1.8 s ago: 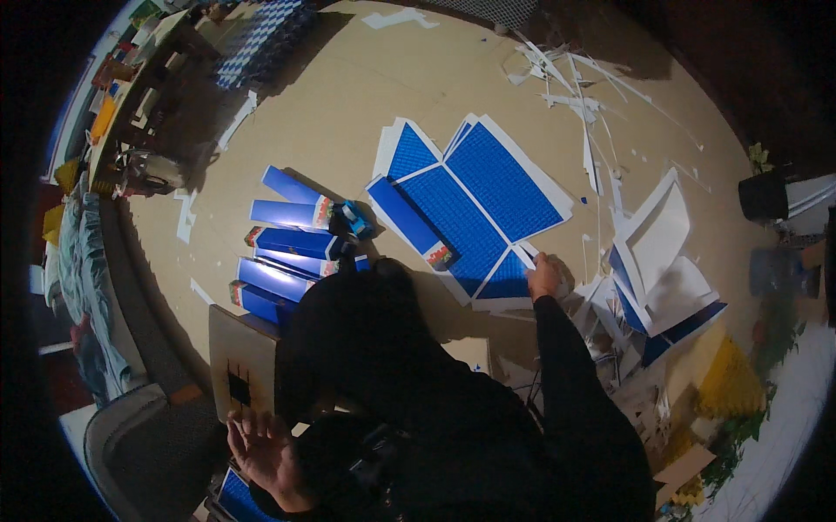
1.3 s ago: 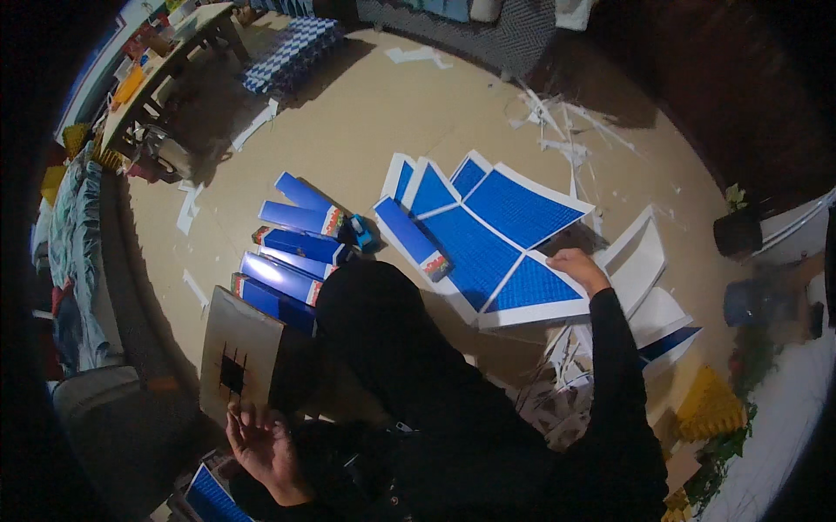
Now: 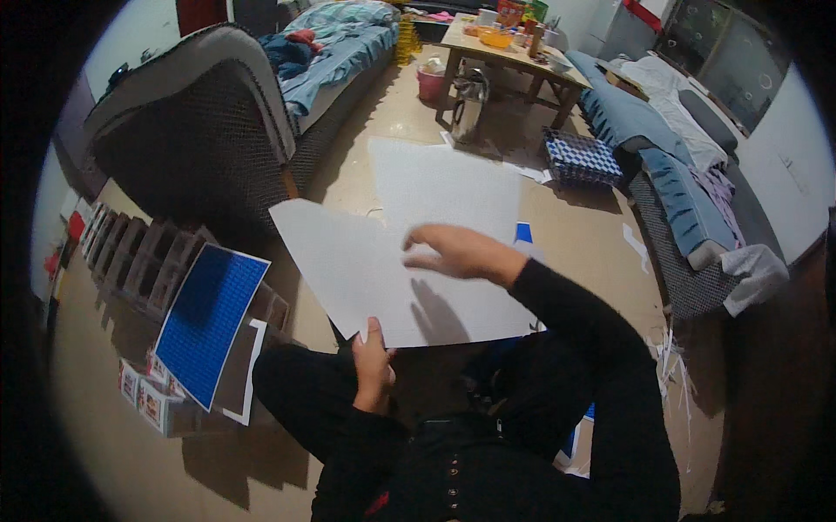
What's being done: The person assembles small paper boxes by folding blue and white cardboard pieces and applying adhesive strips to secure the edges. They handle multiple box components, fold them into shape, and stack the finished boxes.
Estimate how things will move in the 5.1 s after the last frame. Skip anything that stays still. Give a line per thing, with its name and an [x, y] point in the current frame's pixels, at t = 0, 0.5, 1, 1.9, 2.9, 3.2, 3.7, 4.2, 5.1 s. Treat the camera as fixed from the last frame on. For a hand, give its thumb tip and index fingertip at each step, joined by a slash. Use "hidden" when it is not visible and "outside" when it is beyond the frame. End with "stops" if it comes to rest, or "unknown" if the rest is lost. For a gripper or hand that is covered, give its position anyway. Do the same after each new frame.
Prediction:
blue and white cardboard cutout: [415, 258] [408, 283] [412, 290] [402, 264] [439, 273] [440, 262] [419, 275] [413, 283] [414, 292]
left hand: [372, 319]/[375, 316] [338, 334]/[341, 335] [401, 349]/[404, 354] [415, 283]/[402, 273] [406, 313]/[390, 318] [453, 297]/[434, 267] [413, 282]/[406, 268] [324, 273]/[350, 252] [369, 292]/[355, 278]
right hand: [411, 267]/[410, 247] [478, 317]/[464, 301] [469, 364]/[449, 342] [444, 291]/[433, 286] [512, 235]/[513, 233] [509, 243]/[509, 234] [490, 309]/[479, 290] [483, 322]/[473, 317] [408, 276]/[418, 243]

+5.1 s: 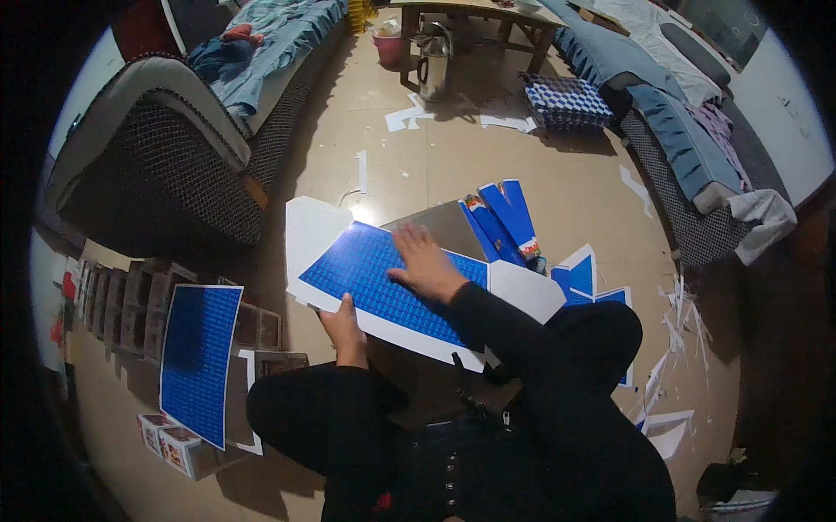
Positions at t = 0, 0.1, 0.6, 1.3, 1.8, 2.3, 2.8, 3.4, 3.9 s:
blue and white cardboard cutout: [398, 284] [402, 281] [409, 277] [393, 258] [391, 253] [388, 255] [374, 261] [384, 255] [390, 249]
left hand: [350, 293]/[333, 281] [348, 294]/[333, 282] [315, 291]/[332, 277] [438, 285]/[427, 254] [461, 281]/[445, 248] [375, 258]/[380, 246] [391, 279]/[396, 260] [403, 278]/[402, 274] [420, 284]/[417, 283]
right hand: [387, 270]/[393, 230] [441, 282]/[448, 242] [517, 264]/[518, 255] [502, 269]/[516, 253] [495, 289]/[489, 264] [473, 319]/[468, 290] [434, 296]/[444, 259] [448, 313]/[447, 295] [427, 265]/[418, 246]

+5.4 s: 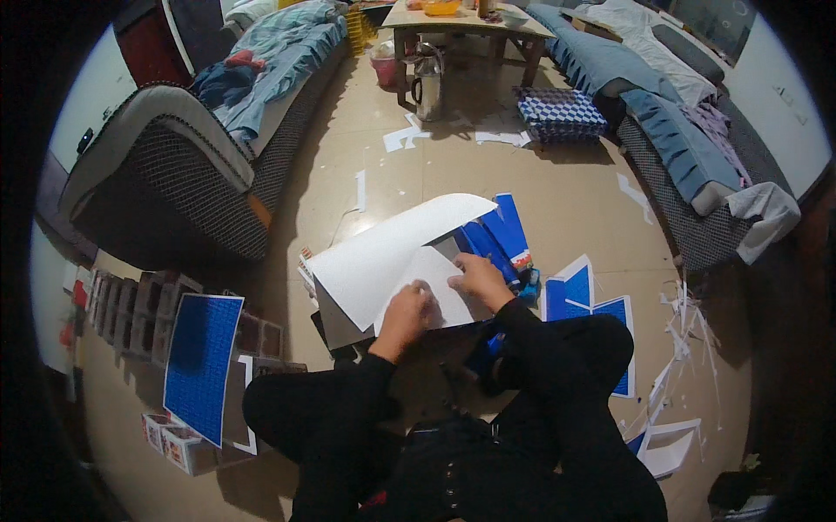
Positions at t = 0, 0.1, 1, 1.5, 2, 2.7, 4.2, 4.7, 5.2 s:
blue and white cardboard cutout: [389, 261] [389, 261] [393, 258] [391, 260] [397, 263] [391, 265] [383, 263] [395, 266] [408, 247]
left hand: [432, 308]/[433, 297] [423, 285]/[431, 271] [427, 256]/[427, 253] [433, 265]/[422, 258] [428, 262]/[423, 255] [426, 300]/[421, 277] [395, 303]/[382, 296] [342, 303]/[345, 285] [359, 287]/[364, 277]
right hand: [451, 282]/[458, 270] [449, 279]/[453, 265] [465, 288]/[468, 283] [462, 299]/[454, 282] [467, 329]/[475, 300] [454, 326]/[452, 314] [467, 287]/[477, 268] [494, 277]/[491, 266] [510, 264]/[508, 254]

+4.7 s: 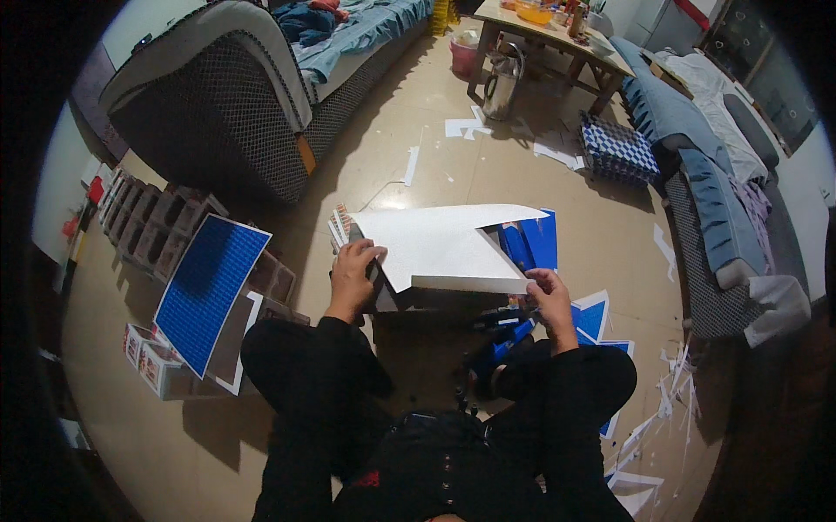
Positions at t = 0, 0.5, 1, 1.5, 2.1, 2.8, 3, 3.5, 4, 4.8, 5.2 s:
blue and white cardboard cutout: [438, 245] [456, 232] [410, 242] [416, 243] [416, 240] [430, 234] [429, 231] [431, 230] [431, 233] [426, 238] [440, 220]
left hand: [374, 267]/[383, 250] [397, 255]/[405, 248] [457, 314]/[463, 305] [416, 308]/[421, 300] [391, 304]/[391, 301] [432, 285]/[422, 283] [427, 280]/[415, 256] [419, 282]/[419, 255] [370, 284]/[363, 257] [436, 312]/[423, 277] [435, 325]/[438, 284]
right hand: [528, 285]/[527, 274] [546, 277]/[546, 267] [480, 302]/[478, 280] [510, 291]/[508, 290] [488, 290]/[487, 285] [467, 287]/[487, 282] [475, 279]/[489, 277] [436, 290]/[426, 257] [521, 281]/[533, 264] [530, 244]/[528, 244] [493, 243]/[504, 236]

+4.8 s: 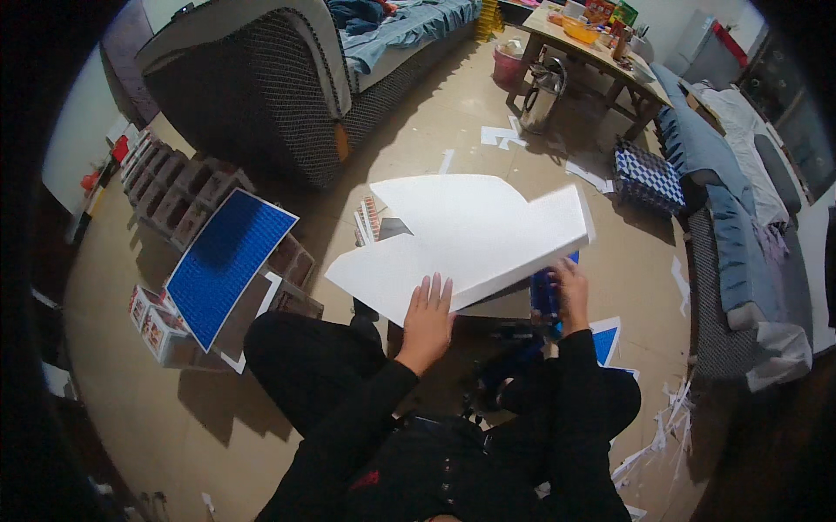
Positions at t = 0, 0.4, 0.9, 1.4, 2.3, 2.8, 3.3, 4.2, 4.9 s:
blue and white cardboard cutout: [457, 241] [474, 226] [471, 228] [471, 226] [474, 223] [423, 235] [414, 239] stops
left hand: [457, 317]/[450, 281] [454, 330]/[464, 290] [449, 315]/[460, 306] [419, 306]/[419, 302] [396, 289]/[394, 276] [461, 345]/[459, 336] [478, 302]/[483, 284] [470, 281]/[482, 276] [474, 288]/[479, 285]
right hand: [558, 262]/[556, 262] [522, 256]/[534, 251] [480, 309]/[482, 290] [488, 306]/[491, 301] [474, 320]/[488, 290] [519, 281]/[528, 250] [495, 318]/[504, 300] [518, 312]/[523, 309] [520, 311]/[524, 309]

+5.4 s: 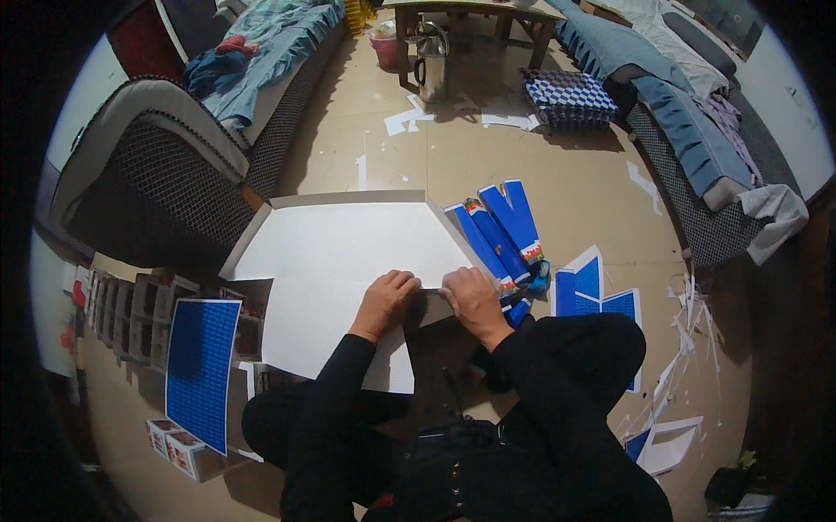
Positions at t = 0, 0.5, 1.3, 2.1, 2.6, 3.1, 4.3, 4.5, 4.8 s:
blue and white cardboard cutout: [342, 274] [342, 275] [342, 277] [361, 280] [358, 286] [354, 293] [398, 264] [394, 260] [381, 255]
left hand: [413, 291]/[416, 286] [416, 282]/[408, 275] [399, 280]/[396, 267] [386, 363]/[393, 348] [401, 366]/[408, 347] [384, 373]/[391, 357] [328, 318]/[332, 313] [354, 340]/[357, 332] [369, 349]/[367, 344]
right hand: [445, 289]/[449, 285] [440, 284]/[454, 280] [487, 282]/[494, 265] [520, 268]/[524, 249] [501, 296]/[500, 270] [484, 347]/[465, 342] [516, 274]/[512, 269] [508, 290]/[505, 287] [475, 304]/[472, 302]

